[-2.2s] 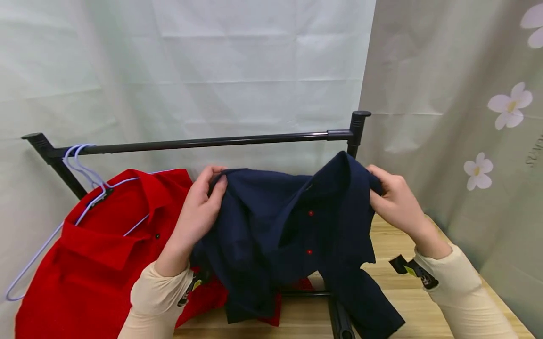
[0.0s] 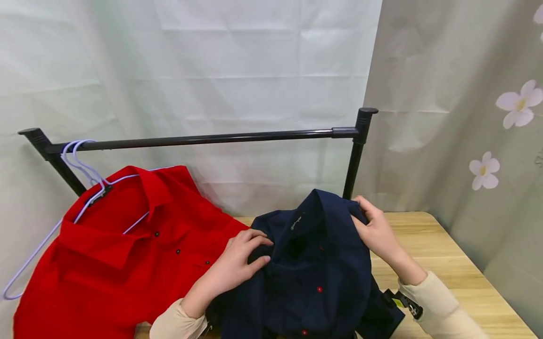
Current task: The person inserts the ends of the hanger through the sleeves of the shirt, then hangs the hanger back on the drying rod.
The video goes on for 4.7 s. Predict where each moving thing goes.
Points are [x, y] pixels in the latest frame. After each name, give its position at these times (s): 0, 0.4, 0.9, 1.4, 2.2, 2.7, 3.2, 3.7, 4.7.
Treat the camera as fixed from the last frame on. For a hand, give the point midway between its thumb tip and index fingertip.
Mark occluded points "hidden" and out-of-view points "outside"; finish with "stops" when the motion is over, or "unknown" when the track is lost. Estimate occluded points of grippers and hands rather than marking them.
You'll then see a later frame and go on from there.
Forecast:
navy blue button-up shirt: [309, 279] [311, 285] [310, 285] [304, 271] [296, 283] [295, 296] [295, 298] [295, 299] [298, 305]
left hand: [261, 250] [272, 274] [266, 273] [213, 215] [191, 219] [202, 240] [205, 238] [221, 230] [271, 264]
right hand: [336, 215] [334, 226] [343, 222] [363, 208] [353, 230] [340, 246] [346, 252] [351, 228] [325, 262]

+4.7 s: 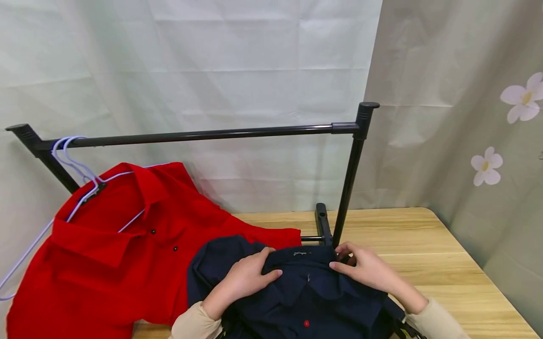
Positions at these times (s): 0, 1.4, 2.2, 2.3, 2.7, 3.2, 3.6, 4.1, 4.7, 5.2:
navy blue button-up shirt: [297, 303] [291, 298] [290, 276] [290, 271] [288, 268] [289, 270] [289, 275] [288, 279] stops
left hand: [269, 262] [240, 246] [232, 193] [231, 186] [234, 179] [240, 189] [242, 189] [245, 196] [243, 196] [241, 195]
right hand: [324, 260] [339, 247] [331, 205] [331, 198] [328, 186] [326, 188] [324, 190] [318, 199] [313, 200] [306, 198]

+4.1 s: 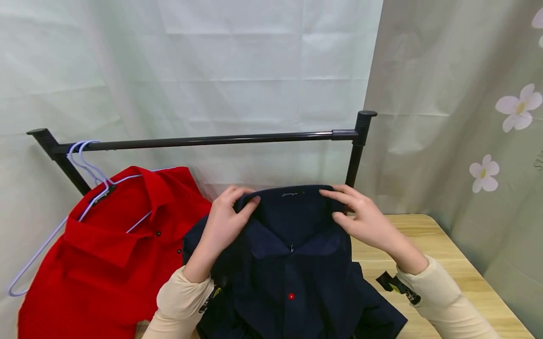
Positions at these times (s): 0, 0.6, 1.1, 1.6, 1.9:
left hand: [249, 198] [247, 199] [244, 197] [225, 192] unknown
right hand: [319, 202] [314, 203] [307, 201] [303, 201] unknown

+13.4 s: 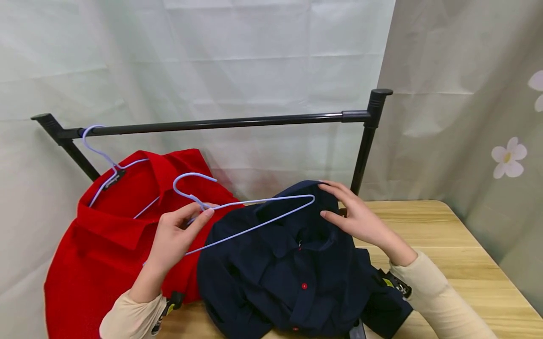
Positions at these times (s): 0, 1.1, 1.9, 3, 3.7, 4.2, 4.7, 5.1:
navy blue button-up shirt: [295, 269] [298, 269] [303, 271] [310, 274] [311, 275] stops
lavender wire hanger: [217, 222] [257, 225] [293, 227] [306, 231] stops
left hand: [199, 221] [249, 212] [290, 215] [303, 219] stops
right hand: [311, 199] [313, 208] [315, 212] [307, 212] [336, 209] [359, 204] [354, 211] [355, 221]

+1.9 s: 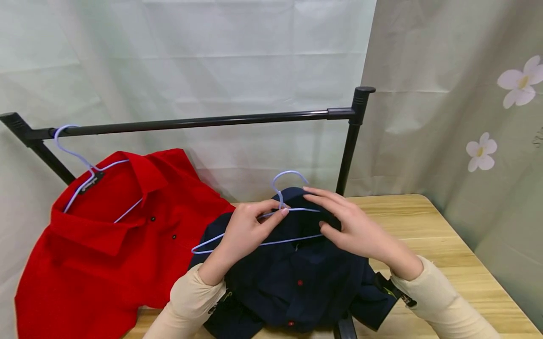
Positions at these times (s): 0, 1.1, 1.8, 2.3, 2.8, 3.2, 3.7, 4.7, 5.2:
navy blue button-up shirt: [292, 268] [299, 272] [301, 272] [299, 273] [299, 274] [300, 276] [299, 277] [301, 280] [300, 282]
lavender wire hanger: [282, 225] [295, 229] [298, 229] [295, 229] [295, 230] [295, 231] [296, 231] [307, 233] [308, 236]
left hand: [278, 213] [291, 217] [294, 215] [290, 215] [290, 217] [290, 217] [290, 215] [304, 220] [305, 225]
right hand: [303, 210] [295, 210] [323, 206] [346, 200] [341, 207] [342, 217] [339, 224] [318, 225] [314, 224]

